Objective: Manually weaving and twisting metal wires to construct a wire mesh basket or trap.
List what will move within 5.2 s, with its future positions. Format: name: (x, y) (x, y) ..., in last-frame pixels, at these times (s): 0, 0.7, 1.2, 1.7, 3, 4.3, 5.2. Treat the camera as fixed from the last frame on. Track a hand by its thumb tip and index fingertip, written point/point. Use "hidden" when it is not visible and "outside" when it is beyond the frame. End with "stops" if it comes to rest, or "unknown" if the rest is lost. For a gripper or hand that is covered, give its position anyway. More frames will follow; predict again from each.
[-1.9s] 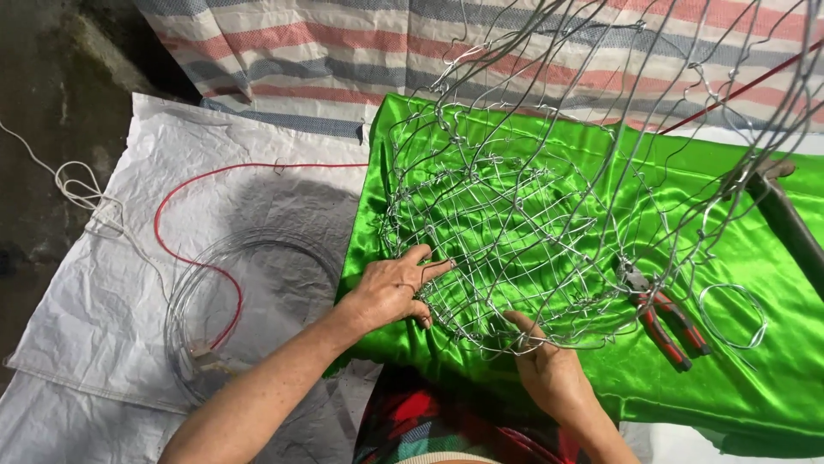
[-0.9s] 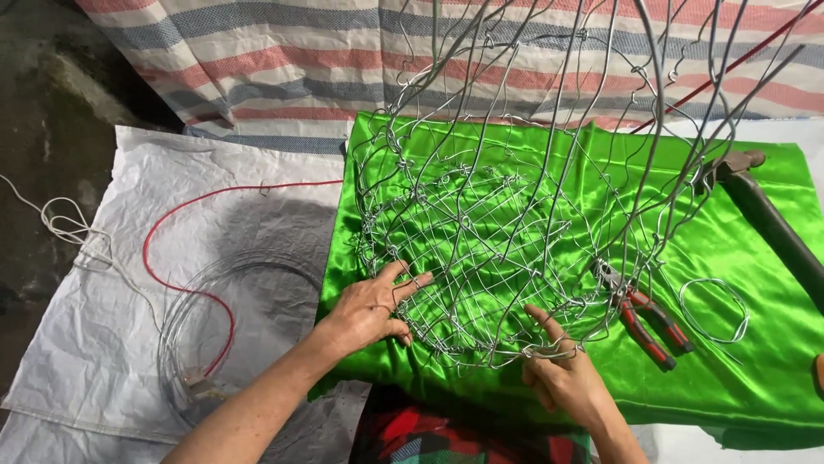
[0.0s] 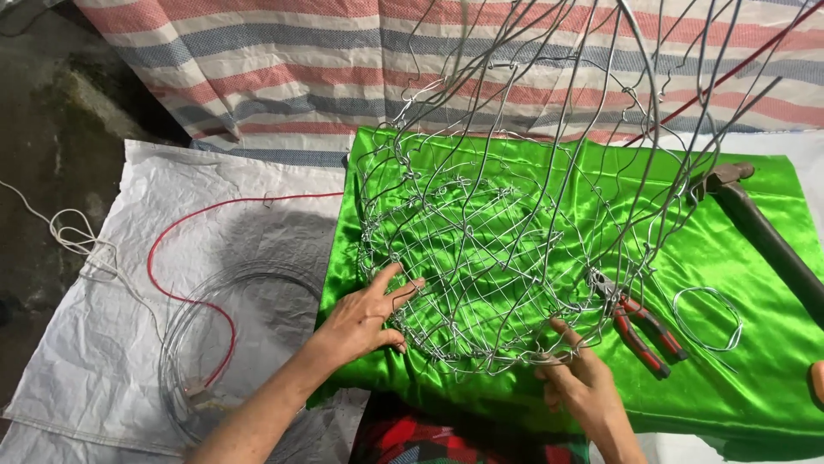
wire mesh basket: (474, 262) (485, 255) (485, 255) (477, 255) (488, 247) (502, 259) (491, 257)
red-handled pliers: (630, 317) (608, 298) (622, 314) hidden hidden (649, 321) (649, 321)
left hand: (400, 350)/(421, 281) (348, 328)/(345, 313) (339, 288)/(337, 270) (338, 248)/(345, 236) (377, 227)/(374, 217) (409, 167)/(417, 142) (381, 170)/(383, 156)
right hand: (546, 361)/(552, 322) (605, 319)/(621, 300) (610, 332)/(635, 305) (642, 276)/(635, 256) (620, 232)/(598, 224) (589, 270)/(589, 253) (630, 300)/(637, 272)

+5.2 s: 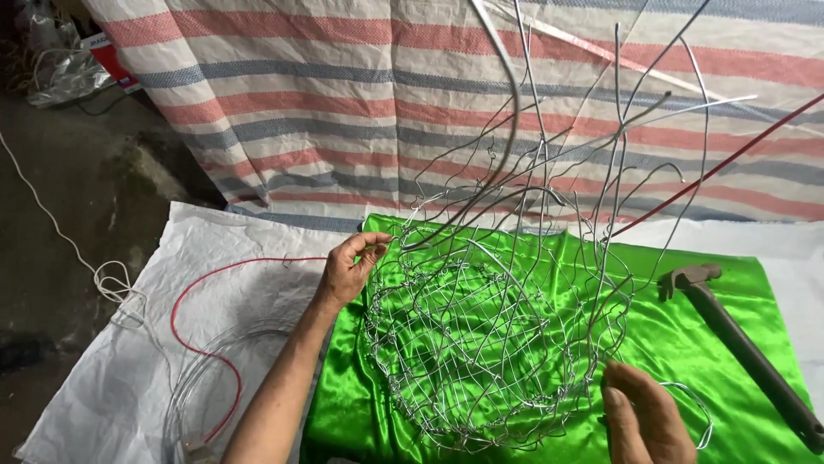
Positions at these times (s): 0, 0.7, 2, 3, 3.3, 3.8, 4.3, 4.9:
wire mesh basket: (479, 342) (462, 345) (483, 327) (485, 299) (481, 304) (486, 306) (480, 312) (482, 339)
left hand: (384, 252)/(388, 239) (363, 262)/(371, 254) (405, 193)/(415, 196) (452, 205)/(441, 225) (442, 213)/(435, 230) (448, 203)/(449, 210) (457, 205)/(456, 206) (356, 217)/(356, 206)
right hand: (606, 405)/(614, 377) (675, 307)/(647, 286) (579, 197)/(554, 198) (573, 207)/(547, 195) (568, 197)/(552, 202) (559, 205)/(538, 193) (564, 216)/(539, 199) (646, 236)/(642, 219)

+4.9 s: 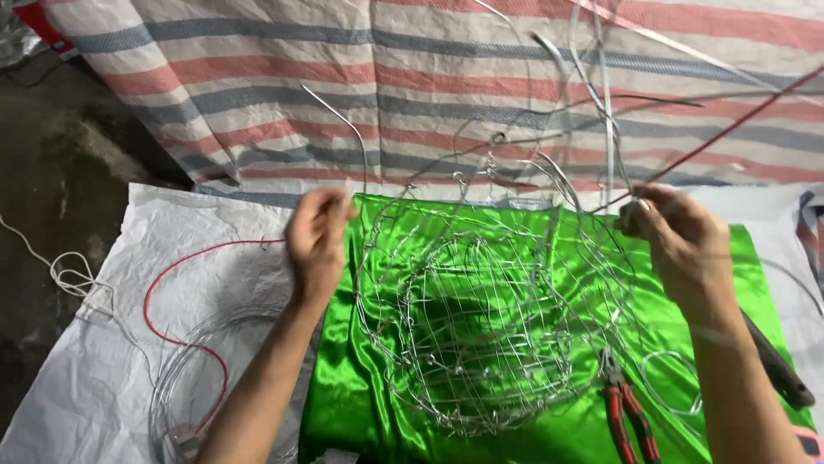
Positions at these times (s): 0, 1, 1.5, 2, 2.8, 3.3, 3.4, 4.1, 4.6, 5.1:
wire mesh basket: (483, 322) (501, 359) (500, 342) (504, 345) (494, 347) (496, 343) (497, 346) (508, 351) (506, 341) (501, 339)
left hand: (345, 204)/(345, 192) (497, 340)/(502, 325) (479, 346)/(490, 332) (501, 400)/(496, 391) (550, 394)/(546, 376) (502, 356)/(506, 340) (511, 358)/(509, 335) (459, 401)/(460, 368) (521, 331)/(522, 325) (480, 290)/(488, 293)
right hand: (642, 209)/(637, 192) (574, 284)/(607, 230) (613, 289)/(615, 283) (602, 297)/(620, 259) (589, 263)/(591, 280) (594, 259)/(590, 243) (594, 258)/(588, 235) (612, 371)/(619, 356) (579, 370)/(592, 352) (576, 363)/(595, 353)

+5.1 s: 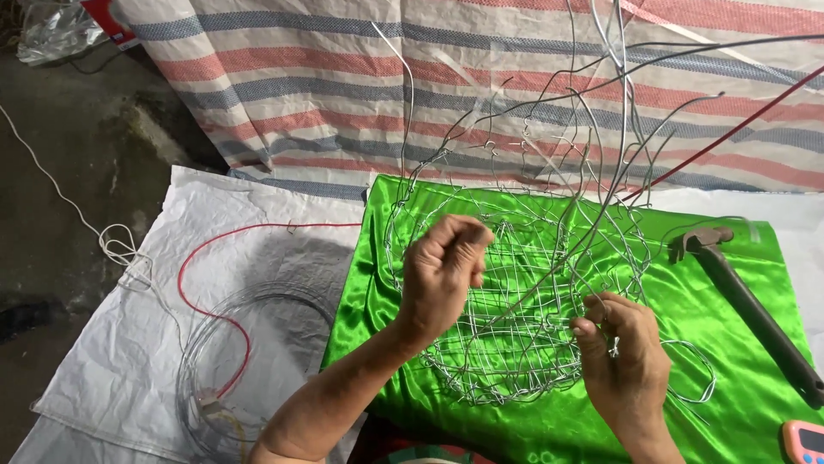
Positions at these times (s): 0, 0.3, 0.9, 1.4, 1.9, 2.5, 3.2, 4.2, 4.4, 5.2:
left hand: (483, 238)/(491, 241) (488, 261)/(491, 264) (459, 348)/(441, 310) (385, 353)/(380, 307) (352, 282)/(343, 238) (442, 155)/(451, 147) (453, 173)/(445, 172) (446, 162)/(448, 160) (451, 162)/(452, 162) (458, 167)/(460, 163)
right hand: (575, 321)/(594, 312) (594, 299)/(588, 297) (637, 382)/(664, 351) (639, 354)/(664, 316) (614, 346)/(648, 310) (699, 264)/(673, 246) (638, 228)/(635, 208) (621, 161)/(608, 156) (600, 157)/(578, 145) (604, 188)/(582, 156)

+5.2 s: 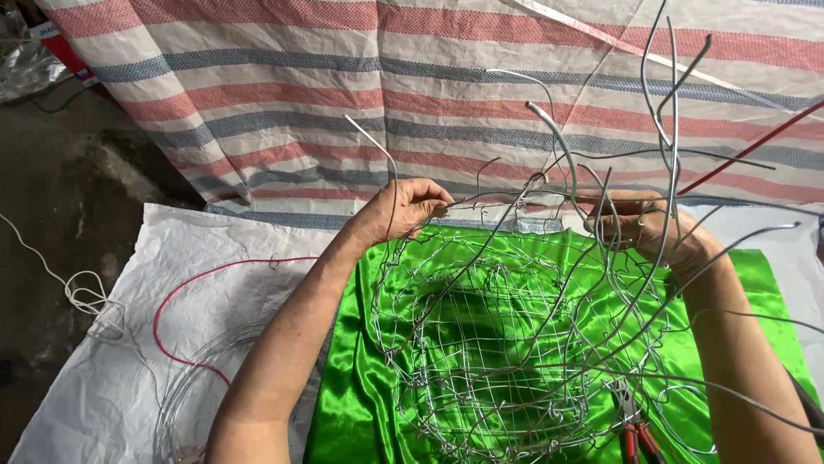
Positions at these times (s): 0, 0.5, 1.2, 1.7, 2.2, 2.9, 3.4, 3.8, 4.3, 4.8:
wire mesh basket: (505, 351) (505, 356) (509, 359) (506, 350) (510, 355) (505, 352) (508, 350) (501, 349) (476, 352) (471, 345)
left hand: (446, 212)/(448, 205) (452, 205)/(459, 192) (455, 140)/(455, 175) (489, 170)/(486, 204) (397, 198)/(441, 201) (379, 303)/(409, 292) (390, 286)/(411, 273) (353, 362)/(382, 329) outside/(438, 458) outside/(345, 459)
right hand: (604, 231)/(579, 195) (605, 223)/(586, 198) (604, 224)/(586, 195) (609, 222)/(593, 195) (621, 221)/(610, 202) (666, 392)/(638, 370) (670, 392)/(639, 360) (661, 306)/(640, 292) (569, 233)/(560, 241) (610, 292)/(600, 287)

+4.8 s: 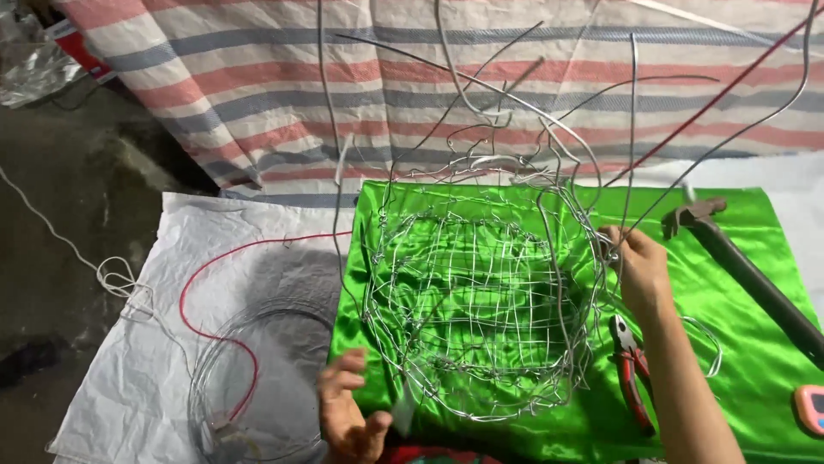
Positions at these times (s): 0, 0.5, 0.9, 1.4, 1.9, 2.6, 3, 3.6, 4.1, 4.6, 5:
wire mesh basket: (479, 299) (486, 302) (490, 295) (491, 288) (495, 285) (498, 281) (498, 283) (500, 279) (501, 281) (486, 290) (495, 287)
left hand: (390, 415)/(363, 380) (494, 395)/(468, 349) (499, 378)/(477, 334) (501, 375)/(481, 330) (531, 359)/(519, 307) (524, 355)/(512, 306) (519, 359)/(508, 310) (525, 367)/(515, 317) (494, 369)/(474, 353) (389, 276)/(405, 268) (398, 279)/(407, 264)
right hand: (609, 231)/(601, 230) (600, 284)/(596, 256) (591, 293)/(593, 272) (581, 270)/(576, 258) (569, 276)/(568, 273) (573, 273)/(574, 274) (594, 242)/(585, 223) (585, 225)/(574, 227) (608, 223)/(601, 228) (635, 330)/(649, 281) (622, 308)/(634, 261)

